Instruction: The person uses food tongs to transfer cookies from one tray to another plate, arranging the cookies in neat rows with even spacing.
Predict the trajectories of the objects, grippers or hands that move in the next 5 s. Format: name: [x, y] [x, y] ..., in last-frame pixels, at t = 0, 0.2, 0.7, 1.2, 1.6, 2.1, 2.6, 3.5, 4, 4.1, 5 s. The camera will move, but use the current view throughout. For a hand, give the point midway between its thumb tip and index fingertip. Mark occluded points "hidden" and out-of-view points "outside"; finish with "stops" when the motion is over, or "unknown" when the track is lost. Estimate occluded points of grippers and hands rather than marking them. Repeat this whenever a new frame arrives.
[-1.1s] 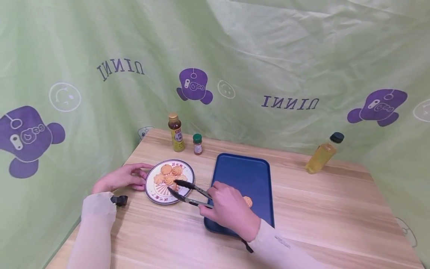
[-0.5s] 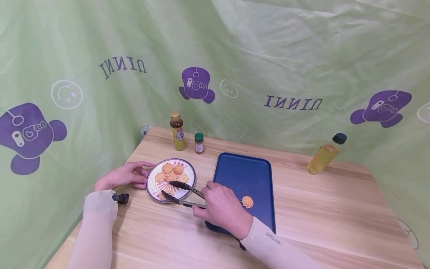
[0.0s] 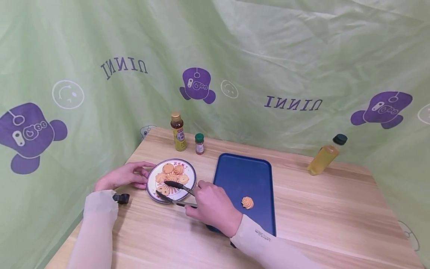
black-tipped metal food tongs: [184, 197] [182, 195] [196, 193] [234, 198] [263, 212] [269, 220] [268, 220] [219, 201] [199, 196] stops
round swirl butter cookie: [247, 203] [247, 203] [247, 203] [247, 203] [247, 203] [247, 203] [247, 202] [198, 187] [177, 187] [176, 187] [174, 190]
right hand: [192, 203] [190, 202] [205, 202] [246, 210] [275, 224] [283, 237] [283, 237] [232, 210] [209, 205] stops

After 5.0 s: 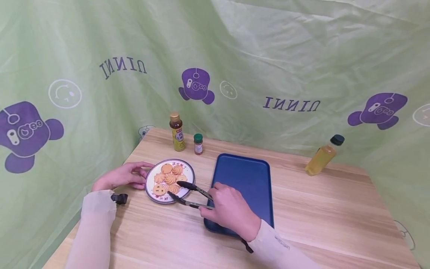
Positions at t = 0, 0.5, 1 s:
black-tipped metal food tongs: [196, 197] [234, 188] [298, 192]
right hand: [206, 205] [244, 196] [305, 203]

